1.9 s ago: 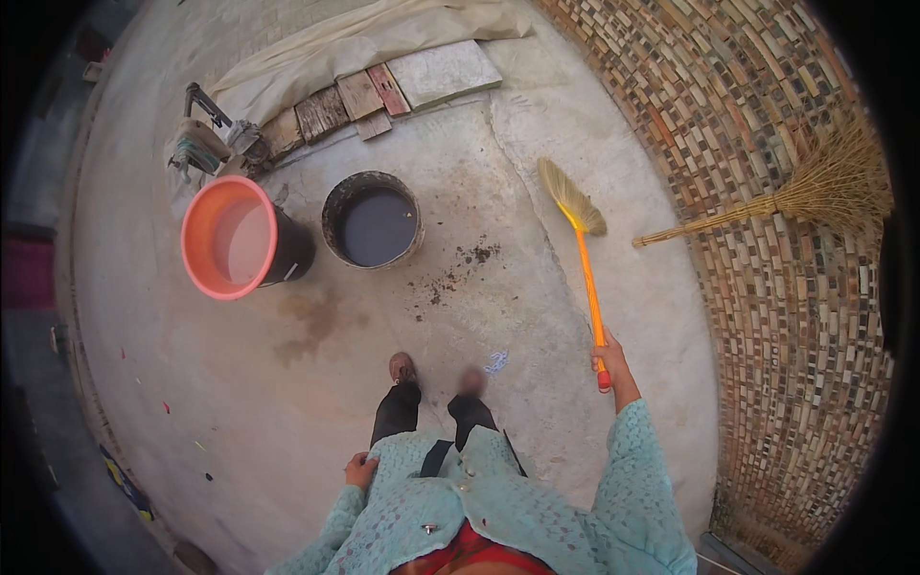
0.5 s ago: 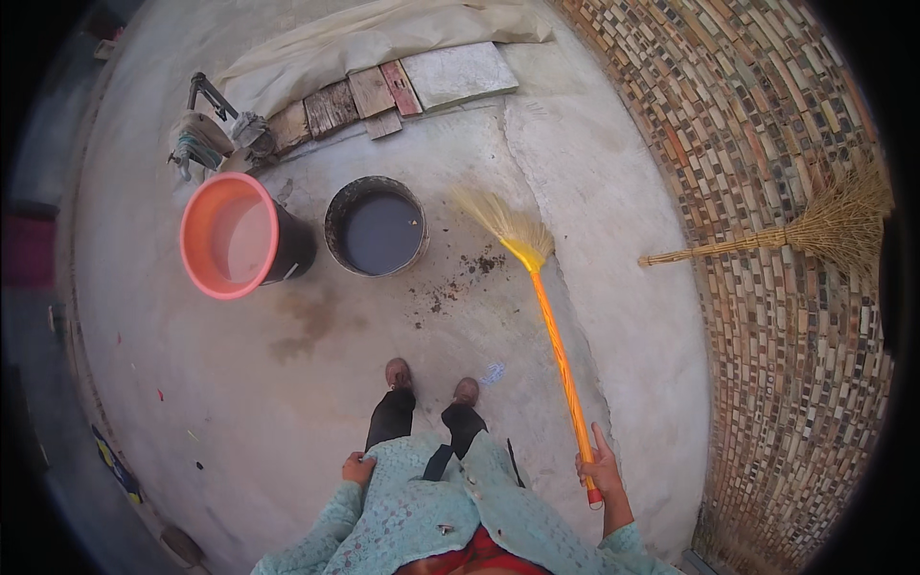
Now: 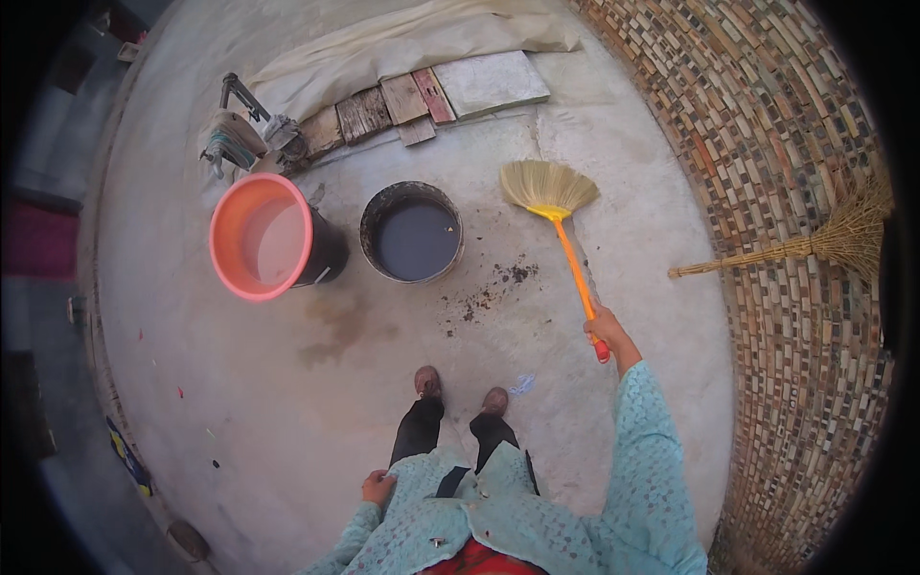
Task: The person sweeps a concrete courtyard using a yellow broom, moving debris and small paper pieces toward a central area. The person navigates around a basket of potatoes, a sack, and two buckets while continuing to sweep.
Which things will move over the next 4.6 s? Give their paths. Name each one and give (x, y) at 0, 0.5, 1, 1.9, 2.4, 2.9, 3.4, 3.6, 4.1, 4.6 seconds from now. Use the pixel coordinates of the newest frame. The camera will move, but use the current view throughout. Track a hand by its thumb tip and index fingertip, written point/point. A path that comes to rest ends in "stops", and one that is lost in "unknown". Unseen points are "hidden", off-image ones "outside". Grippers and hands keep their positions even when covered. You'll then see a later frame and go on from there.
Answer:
yellow broom with orange handle: (559, 227) (534, 338) (609, 328) (577, 372) (425, 420) (539, 394) (544, 262) (519, 316) (541, 368) (595, 280)
left hand: (394, 477)/(385, 473) (389, 456)/(383, 451) (378, 468)/(373, 462) (382, 486)/(378, 480) (378, 497)/(375, 492) (378, 501)/(376, 498) (385, 521)/(382, 518) (385, 520)/(383, 516) (382, 498)/(379, 494) (382, 523)/(380, 520)
right hand: (587, 333)/(593, 301) (570, 508)/(592, 468) (600, 430)/(615, 402) (579, 476)/(588, 444) (532, 540)/(528, 504) (582, 532)/(600, 491) (562, 358)/(569, 329) (552, 424)/(558, 391) (568, 518)/(584, 482) (591, 378)/(601, 350)

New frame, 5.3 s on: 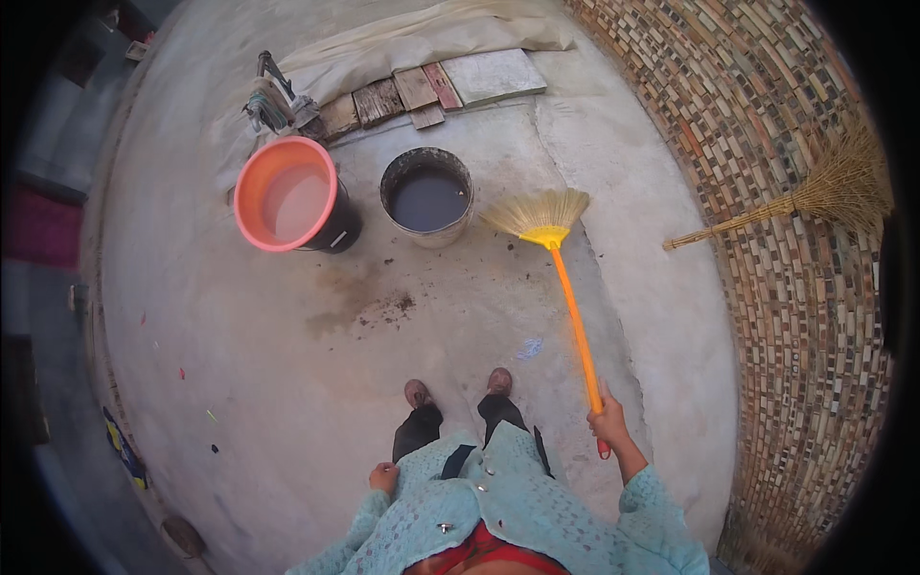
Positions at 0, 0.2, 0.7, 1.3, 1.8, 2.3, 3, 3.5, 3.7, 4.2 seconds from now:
yellow broom with orange handle: (556, 256) (545, 217) (530, 310) (606, 300) (449, 342) (496, 329) (406, 310) (383, 355) (462, 336) (604, 250)
left hand: (397, 468)/(392, 467) (393, 477)/(390, 476) (393, 459)/(389, 457) (385, 456)/(382, 453) (393, 447)/(390, 444) (390, 452)/(387, 448) (381, 462)/(380, 458) (385, 469)/(384, 467) (389, 466)/(387, 463) (385, 490)/(383, 487)
right hand: (593, 416)/(604, 377) (570, 344)/(579, 312) (589, 445)/(598, 405) (604, 390)/(612, 367) (551, 473)/(550, 435) (543, 427)/(550, 391) (475, 410)/(483, 369) (507, 448)/(502, 404) (586, 458)/(583, 410) (630, 319)/(632, 297)

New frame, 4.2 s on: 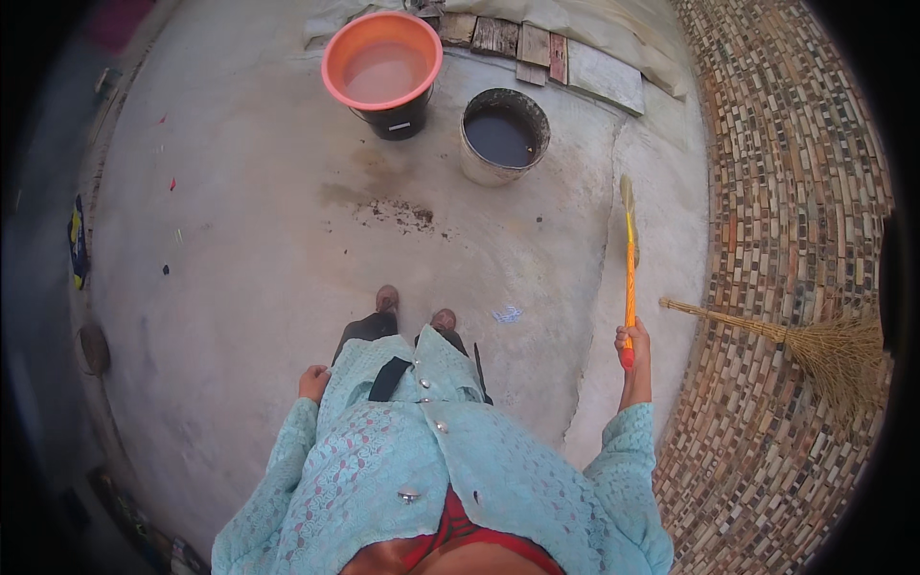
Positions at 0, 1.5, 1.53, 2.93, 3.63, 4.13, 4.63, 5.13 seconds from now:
yellow broom with orange handle: (631, 262) (343, 210) (323, 210) (211, 234) (200, 230) (294, 241) (239, 223) (242, 242)
left hand: (327, 373)/(324, 369) (262, 408)/(263, 407) (263, 411)/(264, 410) (278, 401)/(281, 400) (280, 409)/(283, 409) (280, 399)/(283, 398) (283, 422)/(286, 423) (276, 398)/(278, 398)
right hand: (624, 328)/(631, 313) (346, 261)/(358, 247) (341, 263)/(352, 248) (258, 307)/(259, 292) (251, 268)/(252, 266) (331, 317)/(336, 299) (270, 264)/(274, 253) (290, 343)/(300, 301)

